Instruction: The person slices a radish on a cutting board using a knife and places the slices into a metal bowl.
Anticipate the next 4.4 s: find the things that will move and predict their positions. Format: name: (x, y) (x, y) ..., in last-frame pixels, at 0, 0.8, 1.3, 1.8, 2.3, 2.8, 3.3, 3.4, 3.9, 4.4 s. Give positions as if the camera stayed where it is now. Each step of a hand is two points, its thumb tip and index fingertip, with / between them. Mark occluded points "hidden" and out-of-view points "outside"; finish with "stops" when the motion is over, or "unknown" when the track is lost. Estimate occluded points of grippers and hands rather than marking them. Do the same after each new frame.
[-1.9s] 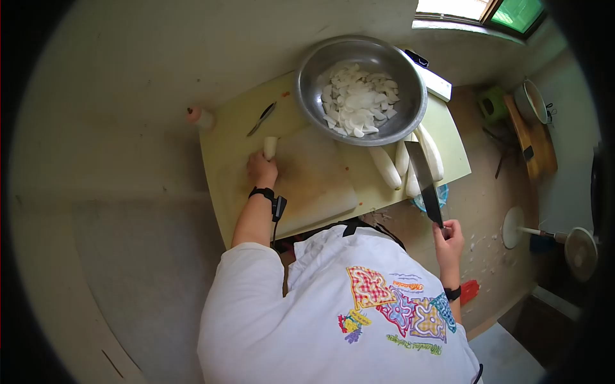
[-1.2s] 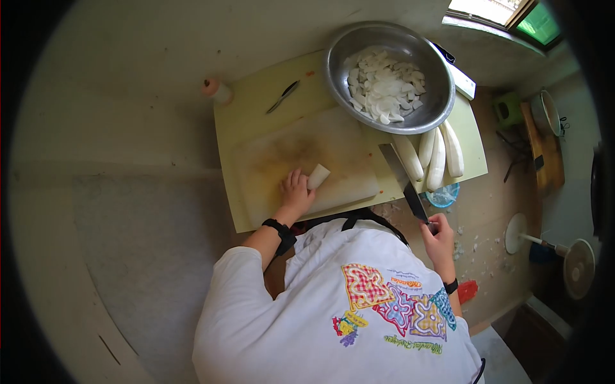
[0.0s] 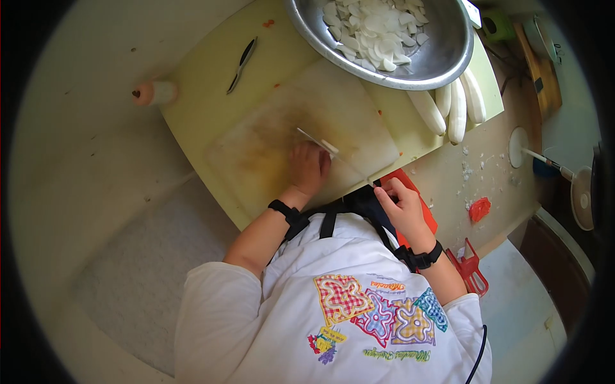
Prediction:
steel cleaver: (335, 156) (330, 156) (329, 153) (319, 145) (313, 138) (323, 134) (319, 142) (318, 142) stops
right hand: (376, 191)/(383, 193) (371, 190)/(380, 191) (370, 186)/(380, 189) (358, 177)/(370, 181) (351, 169)/(363, 175) (362, 169)/(371, 181) (358, 176)/(370, 186) (357, 177)/(369, 186) (355, 171)/(367, 180) (352, 171)/(366, 177)

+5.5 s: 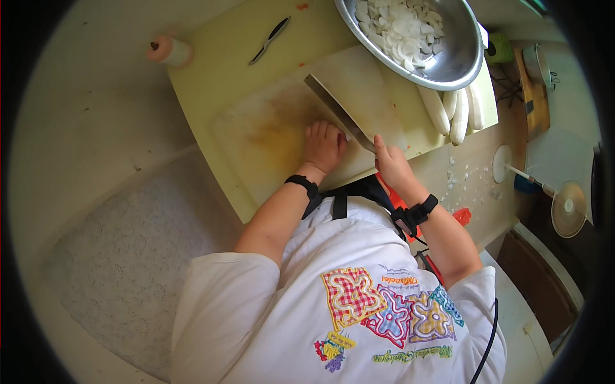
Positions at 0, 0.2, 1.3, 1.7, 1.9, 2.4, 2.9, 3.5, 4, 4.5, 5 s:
steel cleaver: (340, 113) (343, 111) (336, 115) (332, 115) (330, 116) (333, 122) (335, 133) (387, 192) (428, 202) (439, 196) (467, 176)
peeled white radish chunk: (343, 135) (343, 133) (343, 136) (343, 137) (345, 138) (343, 138) (332, 143) stops
small stack of radish slices: hidden hidden hidden hidden (349, 127) (348, 129) (356, 134) (398, 165) (430, 140) hidden hidden
thin radish slice: hidden hidden hidden hidden hidden hidden hidden hidden (381, 141) (381, 141) (365, 136)
right hand: (375, 137)/(380, 168) (382, 138)/(382, 171) (375, 137)/(380, 164) (371, 139)/(372, 156) (370, 141)/(370, 153) (365, 146)/(367, 160) (384, 160)/(384, 174) (432, 198)/(442, 199) (461, 203)/(468, 204) (471, 205)/(477, 209) (487, 205)/(487, 213)

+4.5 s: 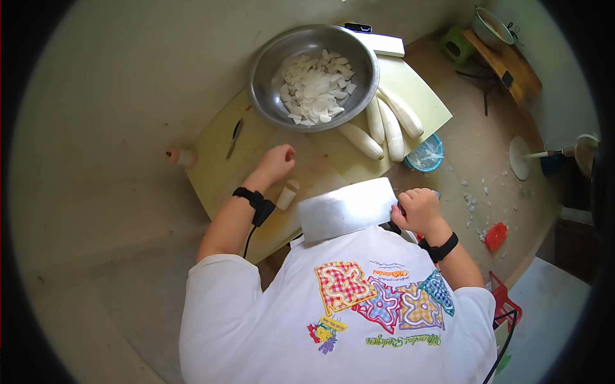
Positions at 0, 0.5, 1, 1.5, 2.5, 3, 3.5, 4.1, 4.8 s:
steel cleaver: (348, 209) (390, 182) (384, 183) (327, 183) (296, 199) (294, 198) (285, 192) (290, 194) (276, 185)
thin radish slice: (293, 183) (295, 185) (294, 47) hidden hidden hidden hidden hidden hidden
left hand: (293, 163)/(292, 154) (293, 186)/(292, 182) (290, 160)/(284, 156) (280, 198)/(276, 194) (284, 199)/(283, 191) stops
right hand: (395, 207)/(407, 208) (430, 200)/(437, 209) (423, 200)/(425, 208) (357, 200)/(369, 217) (319, 215)/(336, 228) (314, 217)/(333, 229) (304, 206)/(323, 220) (308, 208)/(325, 222) (295, 200)/(316, 213)

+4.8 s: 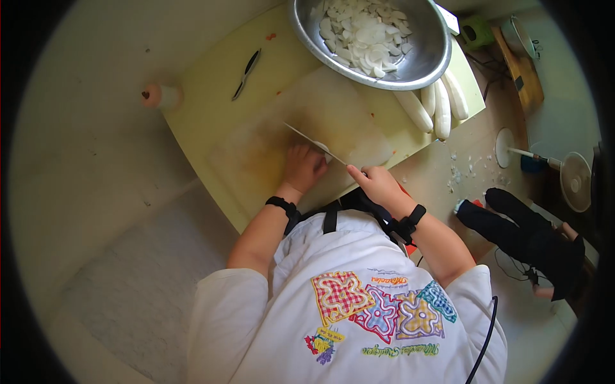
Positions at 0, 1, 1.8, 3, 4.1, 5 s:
steel cleaver: (317, 145) (367, 195) (401, 170) (342, 168) (335, 163) (329, 151)
thin radish slice: (322, 146) (361, 169) hidden hidden hidden hidden
left hand: (322, 162)/(322, 152) (365, 182)/(362, 166) (293, 153)/(289, 149) (324, 163)/(315, 151) stops
right hand: (348, 169)/(365, 186) (407, 209)/(422, 196) (433, 193)/(444, 189) (377, 195)/(388, 206) (370, 187)/(384, 198) (364, 173)/(375, 185)

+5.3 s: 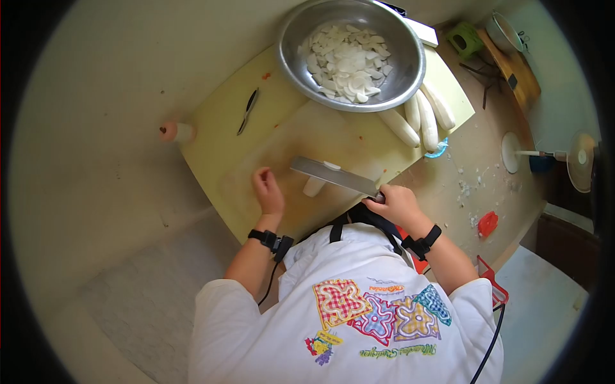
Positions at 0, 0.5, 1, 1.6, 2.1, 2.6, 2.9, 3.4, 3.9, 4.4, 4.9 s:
steel cleaver: (335, 177) (370, 203) (403, 195) (396, 191) (361, 179) (335, 191) (335, 190) (331, 190) (334, 186) (324, 182) (314, 175)
thin radish slice: (332, 166) (357, 183) (384, 135) hidden hidden hidden hidden hidden hidden hidden hidden
left hand: (270, 172)/(269, 169) (360, 184)/(355, 167) (389, 134)/(385, 131) (299, 156)/(293, 153) (314, 197)/(303, 190) (315, 191)/(310, 182) stops
right hand: (367, 200)/(385, 202) (410, 216)/(424, 206) (436, 214)/(451, 205) (432, 212)/(443, 203) (393, 205)/(405, 210) (370, 210)/(382, 222) (368, 210)/(380, 222) (363, 212)/(378, 221) (366, 203)/(378, 217) (356, 199)/(369, 212) (345, 192)/(357, 205)

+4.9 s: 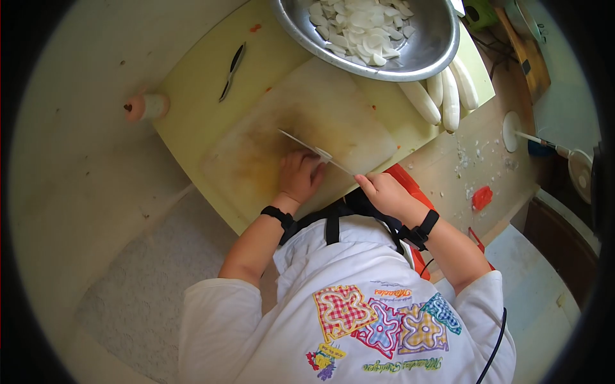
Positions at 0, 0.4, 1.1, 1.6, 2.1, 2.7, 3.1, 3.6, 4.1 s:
steel cleaver: (318, 154) (319, 148) (385, 198) (415, 188) (412, 170) (376, 151) (365, 157) (358, 156) hidden
peeled white radish chunk: (319, 160) (319, 161) hidden hidden (314, 163) (332, 148) stops
thin radish slice: hidden hidden (383, 173) (426, 79) hidden hidden hidden hidden hidden
left hand: (322, 166)/(318, 159) (322, 166)/(317, 155) (384, 179)/(377, 141) (435, 94)/(424, 86) (301, 147)/(288, 140) (334, 161)/(325, 148) (335, 158)/(333, 149) (336, 154)/(332, 146) (335, 149)/(332, 145)
right hand: (357, 178)/(369, 191) (358, 171)/(369, 186) (431, 212)/(443, 203) (454, 207)/(466, 200) (450, 193)/(460, 185) (419, 178)/(429, 187) (403, 189)/(412, 200) (397, 190)/(408, 204) unknown

